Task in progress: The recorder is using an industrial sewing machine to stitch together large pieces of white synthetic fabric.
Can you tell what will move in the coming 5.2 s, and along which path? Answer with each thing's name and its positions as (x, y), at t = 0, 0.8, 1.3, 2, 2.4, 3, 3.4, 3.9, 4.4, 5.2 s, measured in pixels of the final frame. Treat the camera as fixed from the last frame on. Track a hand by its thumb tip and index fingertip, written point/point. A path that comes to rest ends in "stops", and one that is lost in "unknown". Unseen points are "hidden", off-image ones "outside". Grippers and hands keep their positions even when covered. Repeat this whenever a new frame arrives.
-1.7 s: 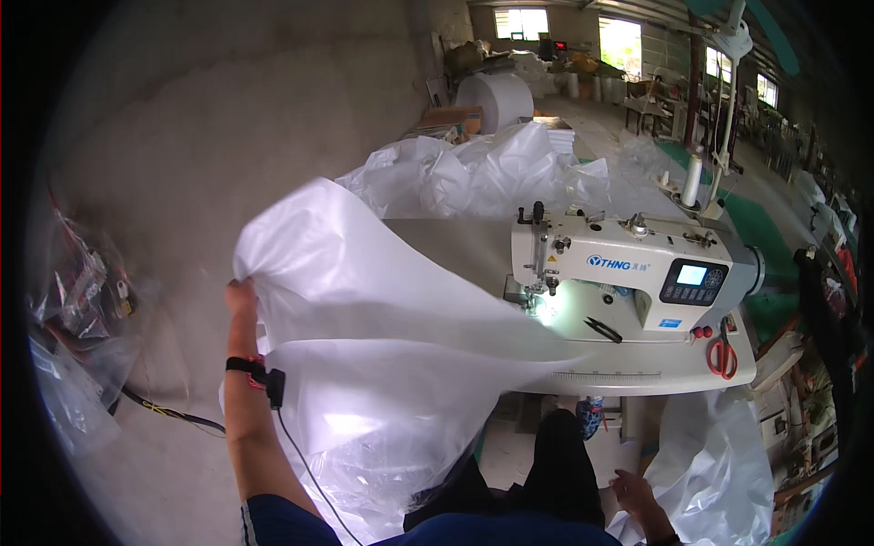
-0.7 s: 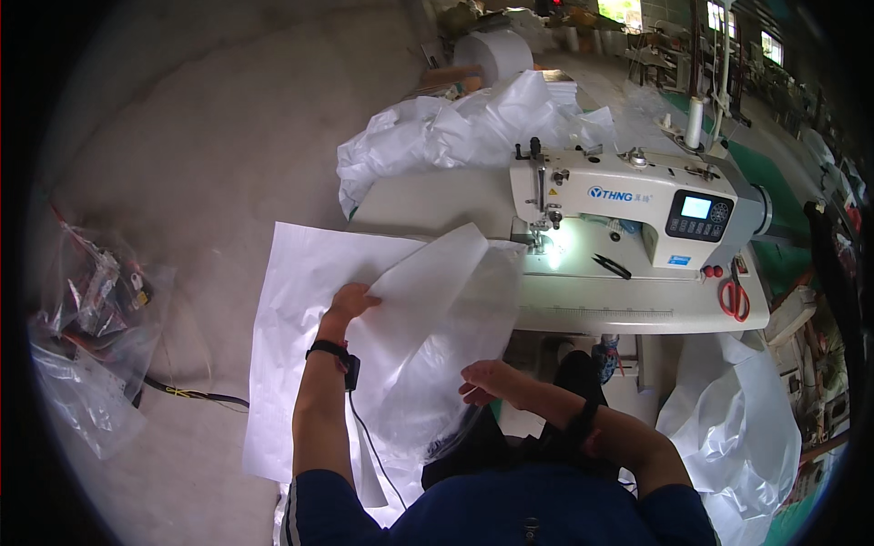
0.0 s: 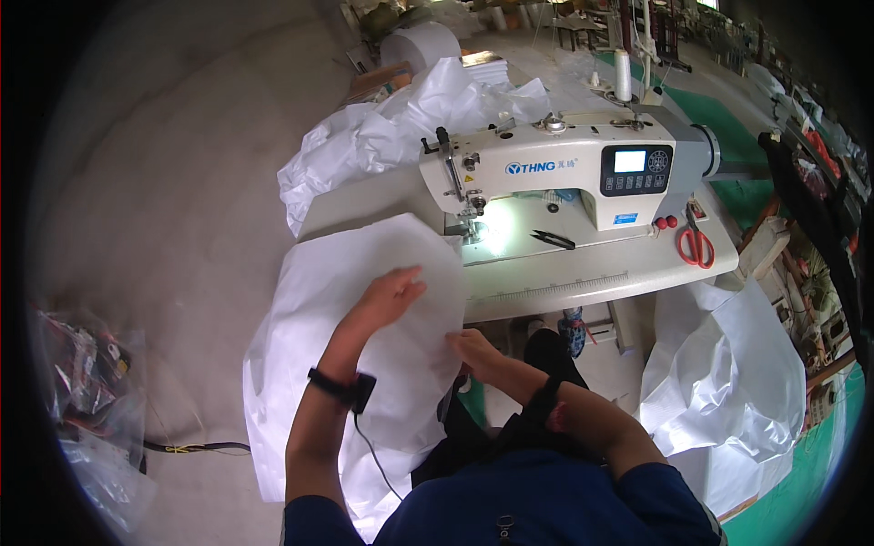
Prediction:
large white synthetic fabric piece: (358, 348) (357, 344) (361, 346) (378, 355) (378, 352) (381, 354) (384, 359) (383, 352) (378, 350) (378, 342)
left hand: (425, 296)/(424, 273) (448, 258)/(449, 248) (449, 246)/(442, 234) (463, 237)/(463, 237) (465, 239)/(465, 245) (469, 237)/(471, 243) (476, 238)/(478, 247) (472, 241)/(466, 248) (471, 245)/(461, 244) (472, 255)/(469, 243)
right hand: (447, 337)/(437, 343) (434, 365)/(438, 377) (433, 360)/(429, 372) (466, 249)/(468, 259) (469, 254)/(472, 244) (474, 329)/(470, 322) (500, 247)/(496, 255) (478, 266)/(480, 264) (479, 281)/(482, 259) (473, 272)/(477, 266)

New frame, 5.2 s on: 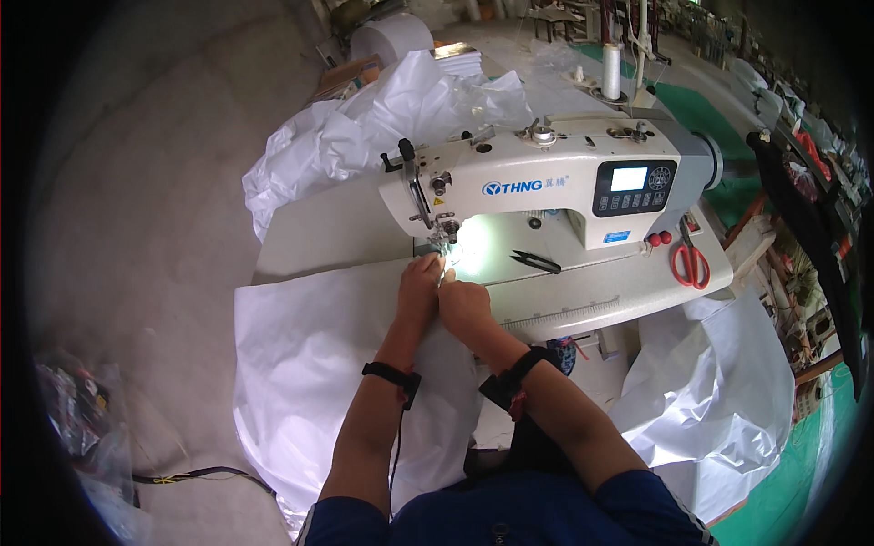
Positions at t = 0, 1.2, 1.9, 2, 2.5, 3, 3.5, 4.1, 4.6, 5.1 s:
large white synthetic fabric piece: (350, 375) (343, 374) (345, 374) (344, 375) (347, 363) (347, 360) (333, 340) (336, 364) (325, 394) (328, 410)
left hand: (446, 275)/(443, 261) (460, 283)/(454, 265) (458, 293)/(453, 274) (457, 296)/(451, 278) (452, 275)/(450, 265) (398, 324)/(389, 309) (354, 282)/(356, 266) (359, 366)/(343, 346) (338, 460)/(330, 444) (356, 479)/(356, 481)
right hand: (448, 295)/(453, 287) (465, 232)/(459, 237) (462, 222)/(460, 229) (462, 224)/(462, 231) (476, 279)/(472, 269) (512, 360)/(502, 351) (394, 501)/(389, 489) (417, 453)/(418, 459) (444, 454)/(457, 457) (383, 440)/(386, 446)

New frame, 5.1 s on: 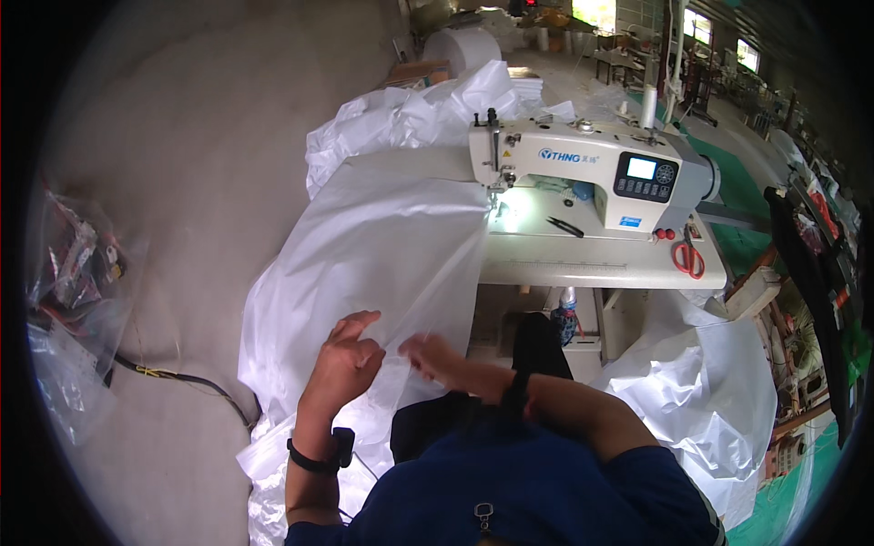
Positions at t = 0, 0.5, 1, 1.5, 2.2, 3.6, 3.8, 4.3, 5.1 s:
large white synthetic fabric piece: (371, 293) (370, 299) (372, 296) (375, 301) (384, 292) (392, 257) (392, 248) (400, 247) (395, 236)
left hand: (380, 353)/(380, 355) (423, 357)/(414, 347) (434, 364)/(432, 357) (429, 362)/(431, 358) (463, 377)/(455, 380) (487, 311)/(490, 317) (481, 306)/(486, 311) (393, 264)/(387, 249) (411, 267)/(406, 250)
right hand: (405, 345)/(404, 356) (407, 418)/(411, 422) (437, 370)/(433, 370) (414, 442)/(416, 440) (484, 264)/(462, 274) (489, 287)/(499, 264) (489, 280)/(497, 259) (492, 242)/(495, 234) (423, 349)/(427, 340)

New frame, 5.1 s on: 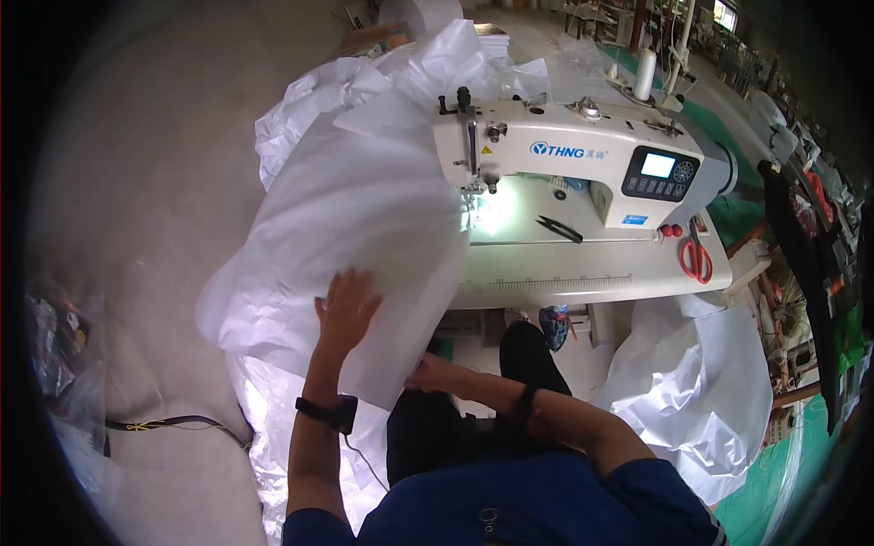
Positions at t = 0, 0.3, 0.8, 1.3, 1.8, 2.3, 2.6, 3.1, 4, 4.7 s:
large white synthetic fabric piece: (352, 259) (354, 258) (358, 277) (365, 291) (357, 299) (360, 308) (362, 293) (351, 291) (350, 302) (360, 295)
left hand: (376, 295)/(367, 272) (360, 272)/(361, 247) (358, 293)/(362, 292) (417, 353)/(401, 359) (406, 344)/(400, 340) (421, 347)/(416, 348) (448, 364)/(436, 359) (458, 367)/(453, 360) (449, 385)/(446, 381) (455, 389)/(453, 392)
right hand: (405, 388)/(407, 368) (401, 433)/(382, 411) (453, 368)/(440, 360) (495, 368)/(502, 357) (429, 353)/(427, 353) (428, 403)/(423, 410) (438, 446)/(435, 440) (448, 436)/(456, 427) (459, 428)/(465, 415) (445, 435)/(461, 456)

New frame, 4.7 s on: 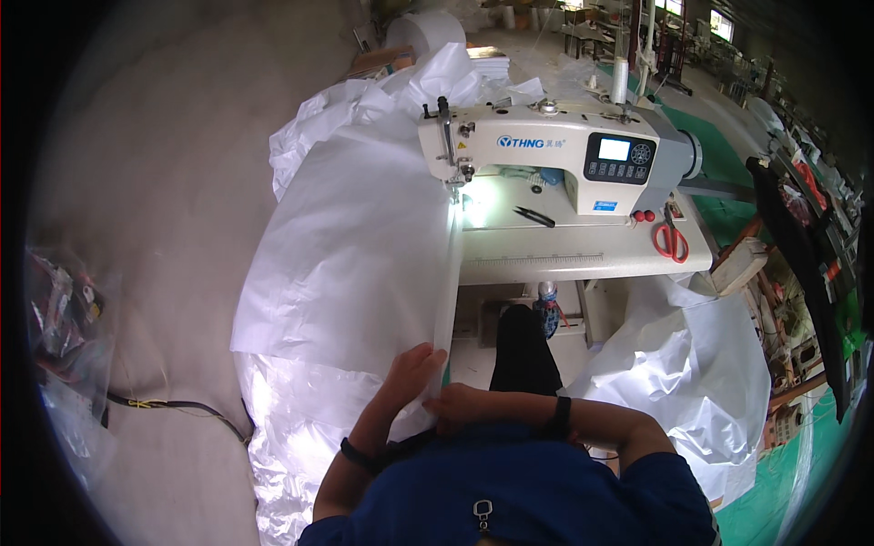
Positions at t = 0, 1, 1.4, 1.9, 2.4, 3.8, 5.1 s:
large white synthetic fabric piece: (355, 266) (349, 254) (355, 246) (351, 235) (353, 234) (352, 234) (344, 263)
left hand: (437, 355)/(436, 361) (453, 369)/(443, 373) (449, 350)/(440, 356) (451, 314)/(454, 319) (390, 299)/(373, 267) (302, 235)/(302, 222) (342, 249)/(325, 235)
right hand: (427, 402)/(442, 427) (450, 241)/(460, 237) (454, 269)/(463, 243) (452, 278)/(466, 250) (459, 284)/(466, 253) (457, 228)/(460, 215) (399, 321)/(401, 337)

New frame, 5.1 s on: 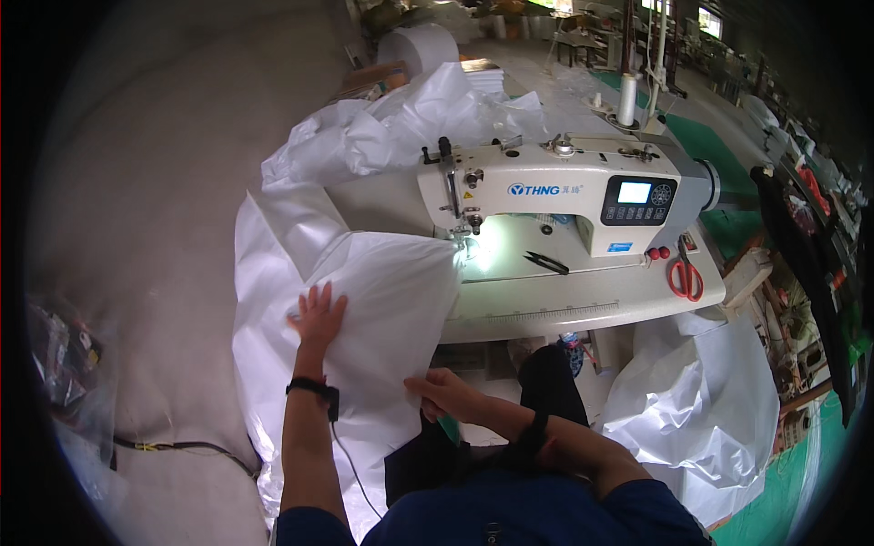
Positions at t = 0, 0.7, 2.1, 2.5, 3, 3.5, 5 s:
large white synthetic fabric piece: (348, 321) (352, 304) (341, 352) (347, 340) (358, 352) (360, 350) (358, 336)
left hand: (346, 301)/(327, 285) (345, 283)/(332, 265) (358, 322)/(344, 297) (419, 395)/(401, 386) (483, 435)/(477, 433) (422, 385)/(421, 377) (462, 404)/(458, 405)
right hand: (411, 386)/(414, 400) (401, 357)/(394, 341) (424, 501)/(410, 502) (465, 408)/(455, 416) (468, 367)/(460, 371) (464, 384)/(454, 391) (468, 392)/(458, 397)

